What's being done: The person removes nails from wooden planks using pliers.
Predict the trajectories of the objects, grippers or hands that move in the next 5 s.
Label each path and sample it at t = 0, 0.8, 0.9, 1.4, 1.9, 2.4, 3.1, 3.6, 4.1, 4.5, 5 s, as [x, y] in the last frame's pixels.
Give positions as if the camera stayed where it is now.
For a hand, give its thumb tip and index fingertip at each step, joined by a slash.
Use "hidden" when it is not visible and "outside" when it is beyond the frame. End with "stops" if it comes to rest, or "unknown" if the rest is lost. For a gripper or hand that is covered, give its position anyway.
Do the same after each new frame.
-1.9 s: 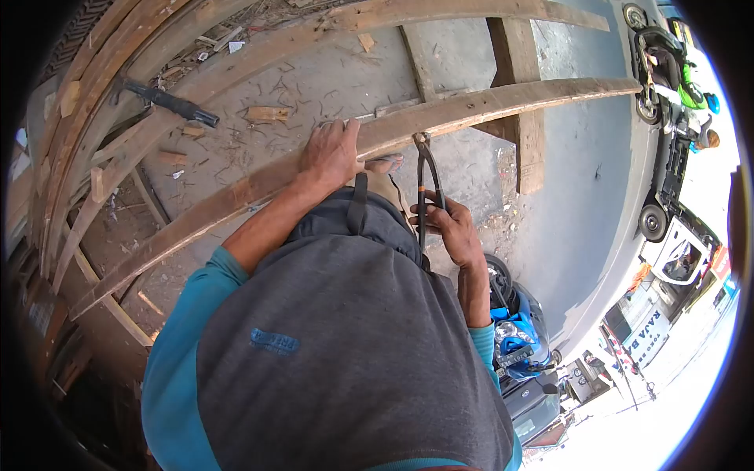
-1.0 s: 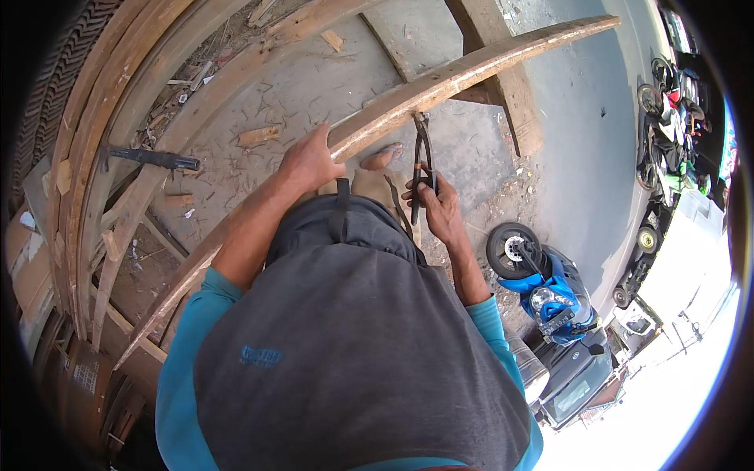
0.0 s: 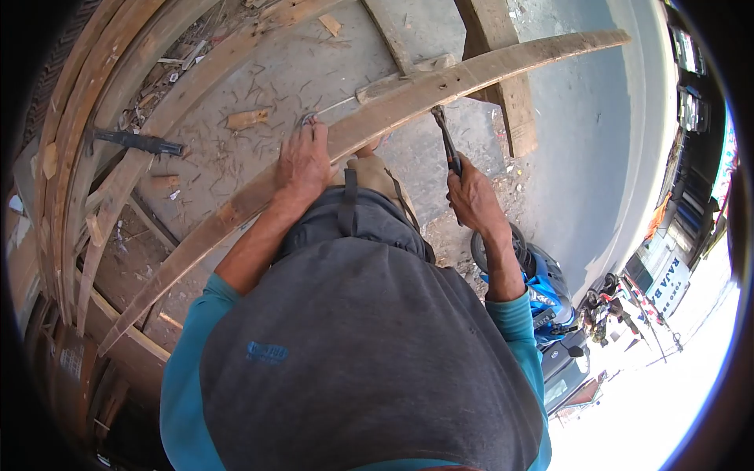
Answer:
long wooden plank: [348, 135] [348, 127] [348, 124] [393, 102] [344, 127] [339, 122] [333, 129] [318, 125] [327, 124] [334, 123] [334, 126]
black metal pliers: [449, 147] [431, 138] [433, 135] [426, 131] [438, 144] [444, 140] [450, 135] [412, 131] [460, 123] [473, 121] [481, 119]
left hand: [333, 163]/[319, 122] [328, 161]/[317, 125] [324, 161]/[316, 126] [328, 166]/[329, 139] [341, 164]/[319, 129] [310, 163]/[297, 133] [312, 160]/[301, 135] [302, 156]/[293, 123] [308, 162]/[295, 128] [313, 164]/[299, 132] [312, 164]/[300, 133]
right hand: [453, 174]/[454, 164] [422, 157]/[430, 144] [424, 155]/[433, 142] [425, 153]/[435, 135] [433, 164]/[431, 153] [453, 161]/[439, 150] [448, 150]/[434, 157] [402, 158]/[398, 153] [464, 145]/[453, 129] [482, 144]/[468, 130] [487, 142]/[472, 136]

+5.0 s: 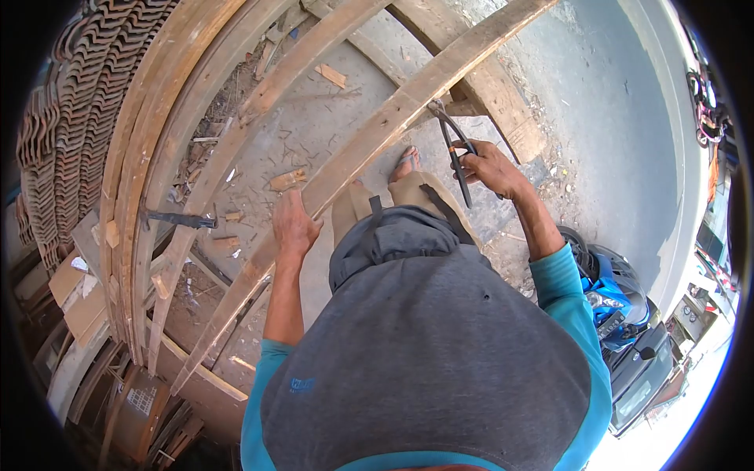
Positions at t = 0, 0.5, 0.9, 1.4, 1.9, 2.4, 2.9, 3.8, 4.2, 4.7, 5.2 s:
long wooden plank: [330, 183] [330, 183] [323, 182] [326, 181] [326, 183] [325, 183] [325, 182] [324, 182] [322, 164] [366, 121] [316, 175]
black metal pliers: [452, 139] [476, 121] [414, 151] [452, 143] [476, 117] [438, 127] [460, 125] [438, 123] [431, 164] [435, 169] [425, 147]
left hand: [320, 219]/[301, 195] [320, 219]/[301, 196] [311, 218]/[296, 193] [316, 219]/[298, 196] [319, 219]/[299, 197] [313, 218]/[297, 191] [318, 218]/[299, 199] [314, 218]/[298, 192] [315, 185]/[294, 152] [369, 152]/[355, 135] [310, 209]/[290, 183]
right hand: [462, 161]/[452, 159] [490, 126]/[475, 129] [411, 159]/[403, 166] [463, 155]/[451, 152] [491, 125]/[477, 125] [426, 136]/[419, 150] [466, 144]/[452, 134] [428, 131]/[423, 140] [428, 180]/[418, 178] [433, 195]/[424, 182] [434, 172]/[420, 160]

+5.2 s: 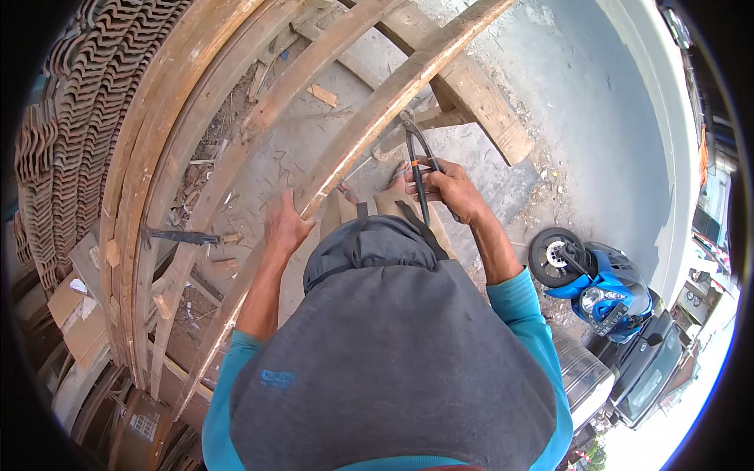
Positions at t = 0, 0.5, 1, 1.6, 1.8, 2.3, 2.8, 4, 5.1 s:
long wooden plank: [316, 188] [317, 191] [309, 191] [317, 186] [317, 187] [315, 188] [317, 183] [312, 201] [308, 202]
black metal pliers: [419, 153] [423, 143] [388, 146] [445, 119] [454, 115] [444, 119] [446, 128] [447, 123] [461, 117]
left hand: [312, 221]/[291, 197] [318, 215]/[294, 195] [306, 218]/[289, 190] [314, 221]/[294, 194] [314, 221]/[294, 195] [314, 220]/[294, 197] [312, 219]/[295, 196] [307, 236]/[287, 212] [305, 235]/[285, 212]
right hand: [430, 176]/[415, 166] [441, 154]/[424, 150] [385, 168]/[387, 169] [457, 130]/[439, 128] [467, 119]/[447, 123] [447, 124]/[438, 136] [454, 144]/[441, 143] [449, 130]/[446, 143] [466, 114]/[455, 122]

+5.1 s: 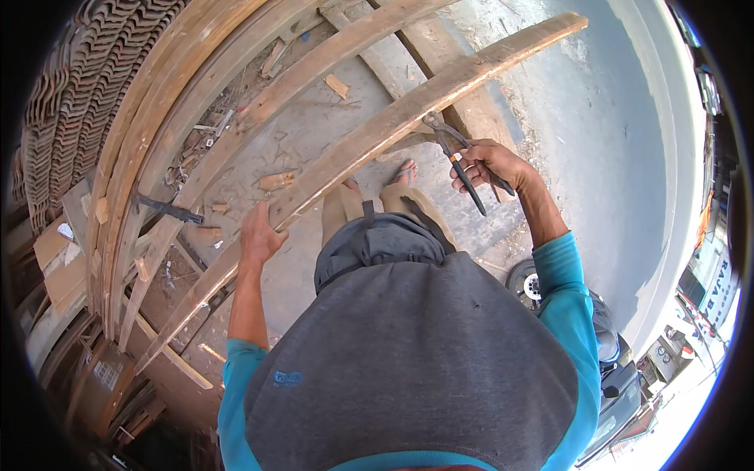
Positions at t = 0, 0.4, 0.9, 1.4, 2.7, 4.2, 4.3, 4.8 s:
long wooden plank: [292, 200] [290, 198] [291, 200] [291, 203] [290, 202] [349, 160] [349, 161] [354, 158]
black metal pliers: [457, 151] [420, 151] [453, 150] [464, 152] [429, 146] [434, 170] [434, 164] [443, 162]
left hand: [285, 232]/[269, 207] [281, 228]/[268, 201] [282, 231]/[267, 202] [286, 232]/[269, 207] [282, 231]/[268, 202] [347, 184]/[334, 144] stops
right hand: [463, 149]/[451, 154] [408, 161]/[405, 169] [459, 167]/[446, 157] [470, 154]/[458, 151] [420, 150]/[413, 152] [442, 195]/[430, 177] [444, 189]/[429, 177] [458, 184]/[445, 171]

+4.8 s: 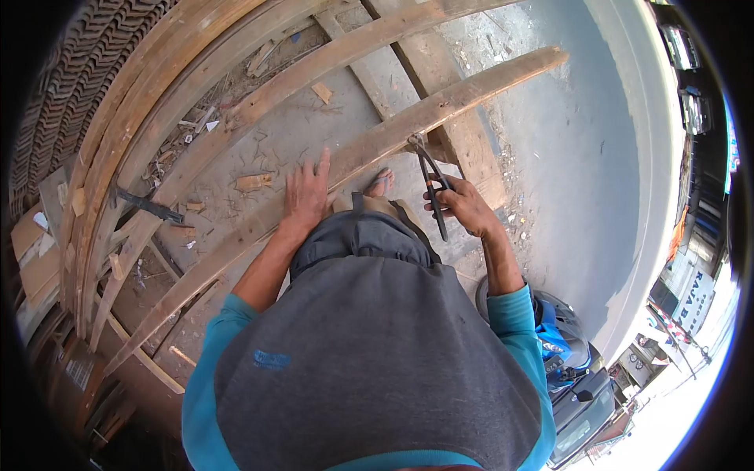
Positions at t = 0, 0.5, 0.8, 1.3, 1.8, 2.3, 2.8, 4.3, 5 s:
long wooden plank: [342, 165] [273, 212] [335, 160] [260, 220] [269, 216] [333, 163] [339, 162] stops
black metal pliers: [430, 174] [418, 175] [398, 162] [431, 170] [451, 162] [408, 158] [459, 161] [455, 153] [473, 150]
right hand: [444, 197]/[431, 183] [413, 191]/[404, 197] [385, 185]/[389, 180] [434, 191]/[425, 178] [458, 174]/[446, 174] [400, 173]/[400, 178] [464, 171]/[451, 166] [459, 164]/[443, 159] [481, 153]/[457, 157]

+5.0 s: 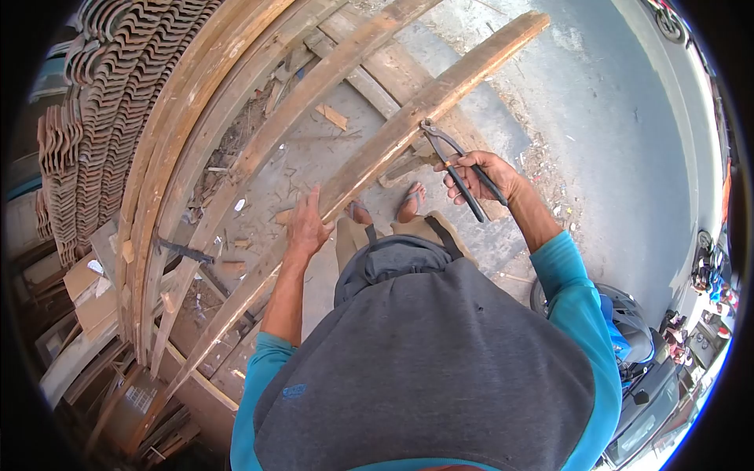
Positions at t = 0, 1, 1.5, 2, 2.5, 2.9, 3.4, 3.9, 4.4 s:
long wooden plank: [335, 195] [276, 256] [281, 252] [283, 252] [334, 191] [230, 288] [321, 188] [345, 167] [283, 234]
black metal pliers: [452, 157] [392, 186] [453, 169] [458, 156] [425, 157] [422, 192] [423, 174] stops
left hand: [331, 226]/[315, 186] [333, 227]/[316, 187] [333, 225]/[316, 186] [334, 226]/[318, 187] [325, 223]/[314, 184] [316, 212]/[312, 183] [375, 167]/[376, 140] [343, 193]/[332, 152] [350, 196]/[333, 155]
right hand: [460, 158]/[438, 168] [402, 208]/[406, 199] [452, 176]/[447, 174] [466, 161]/[452, 165] [417, 172]/[416, 179] [415, 201]/[413, 187] [420, 203]/[413, 187] [427, 195]/[415, 188] [433, 185]/[424, 176]

